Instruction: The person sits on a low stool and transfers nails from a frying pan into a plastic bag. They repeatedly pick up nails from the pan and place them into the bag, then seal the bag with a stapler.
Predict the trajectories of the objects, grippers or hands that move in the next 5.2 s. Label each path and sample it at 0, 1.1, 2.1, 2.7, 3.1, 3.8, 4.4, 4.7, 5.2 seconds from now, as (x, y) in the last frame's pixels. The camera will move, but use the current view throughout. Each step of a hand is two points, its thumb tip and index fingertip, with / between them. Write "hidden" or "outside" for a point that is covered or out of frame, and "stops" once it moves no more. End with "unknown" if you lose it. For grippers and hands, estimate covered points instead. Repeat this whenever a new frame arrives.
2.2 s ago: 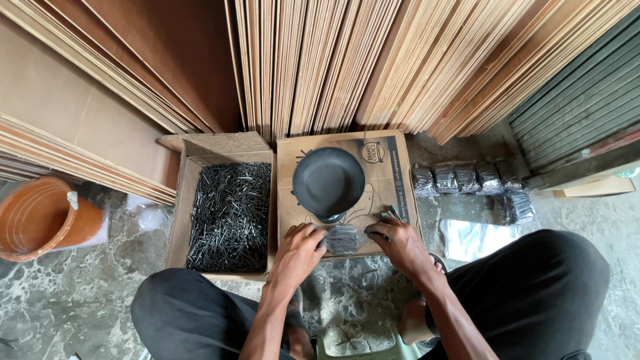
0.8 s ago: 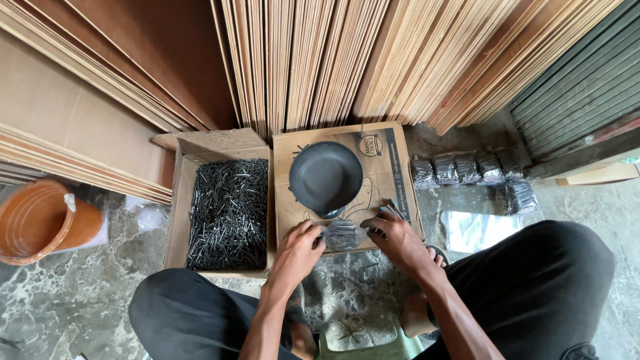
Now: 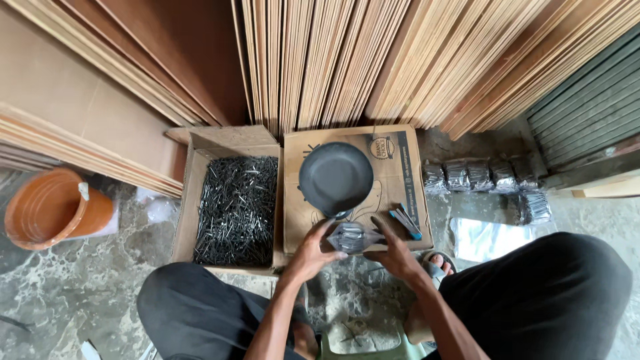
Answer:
left hand: (345, 260)/(334, 221) (355, 258)/(344, 234) (351, 247)/(346, 225) (351, 247)/(345, 227) (357, 246)/(353, 227) (350, 234)/(352, 234) (352, 234)/(352, 231) (348, 227)/(346, 228) (348, 239)/(348, 231)
right hand: (364, 255)/(372, 216) (346, 257)/(356, 227) (358, 242)/(360, 225) (368, 240)/(367, 226) (365, 236)/(369, 226) (367, 234)/(370, 229) (375, 230)/(366, 223) (366, 228)/(364, 222) (366, 235)/(364, 229)

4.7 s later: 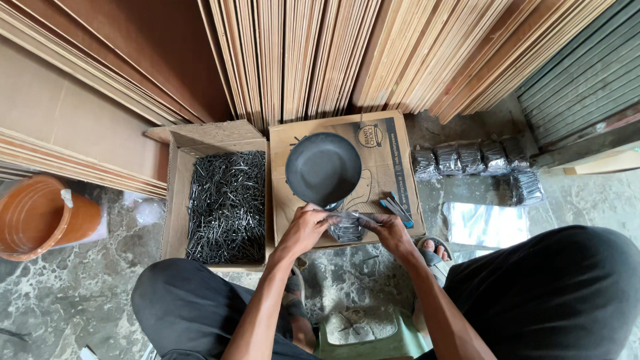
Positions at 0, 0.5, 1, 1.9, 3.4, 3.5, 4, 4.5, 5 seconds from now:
left hand: (337, 222)/(335, 222) (337, 234)/(338, 226) (330, 231)/(339, 223) (335, 232)/(341, 225) (327, 229)/(338, 226) (331, 234)/(336, 227) (336, 231)/(339, 213) stops
right hand: (355, 221)/(353, 215) (355, 229)/(353, 223) (368, 229)/(358, 220) (370, 227)/(363, 223) (374, 219)/(367, 217) (373, 214)/(365, 217) (358, 221)/(365, 208) (355, 229)/(359, 215) (355, 226)/(355, 219)

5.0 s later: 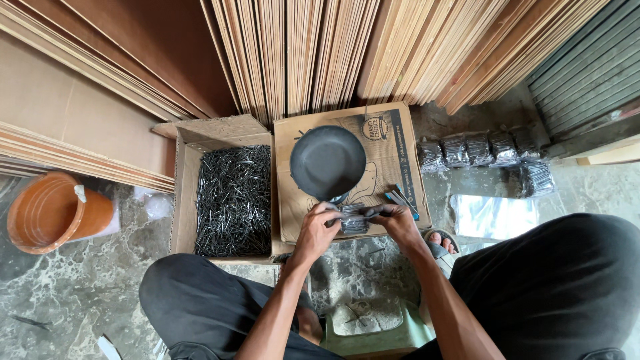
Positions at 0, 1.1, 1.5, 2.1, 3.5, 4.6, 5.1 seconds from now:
clear plastic bag of nails: (353, 219) (354, 221) (355, 222) (352, 223) (353, 222) (346, 221) (341, 225)
blue and metal stapler: (403, 202) (403, 202) (403, 202) (403, 202) (403, 202) (357, 214) (348, 213)
right hand: (359, 218)/(359, 212) (369, 219)/(364, 212) (372, 221)/(364, 218) (361, 224)/(359, 211) (358, 221)/(355, 214) (357, 227)/(357, 218) (342, 224)/(349, 207)

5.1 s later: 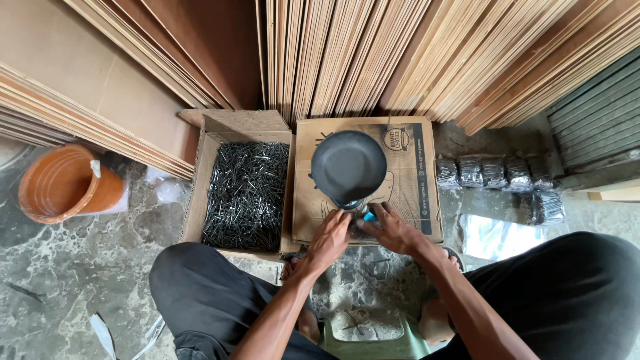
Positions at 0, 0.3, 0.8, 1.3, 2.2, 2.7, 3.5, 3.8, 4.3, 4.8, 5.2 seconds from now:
clear plastic bag of nails: (357, 228) (357, 226) (351, 231) (352, 235) (354, 232) (355, 233) (369, 227) stops
blue and metal stapler: (368, 216) (364, 216) (358, 223) (355, 226) (359, 224) (363, 226) (386, 217) (387, 217) (389, 214) (392, 215) (385, 213)
left hand: (348, 230)/(350, 223) (348, 230)/(350, 224) (347, 228)/(350, 221) (343, 237)/(348, 225) (345, 242)/(352, 220) (354, 242)/(352, 218) (355, 226)/(358, 222) (354, 226)/(357, 224) (359, 225)/(361, 221) stops
right hand: (360, 227)/(367, 211) (359, 231)/(366, 208) (358, 238)/(361, 222) (355, 242)/(355, 224) (353, 237)/(362, 228) (361, 240)/(363, 224) (376, 231)/(381, 212) (377, 229)/(380, 214) (382, 228)/(385, 216) (380, 228)/(386, 219) (379, 215)/(384, 202)

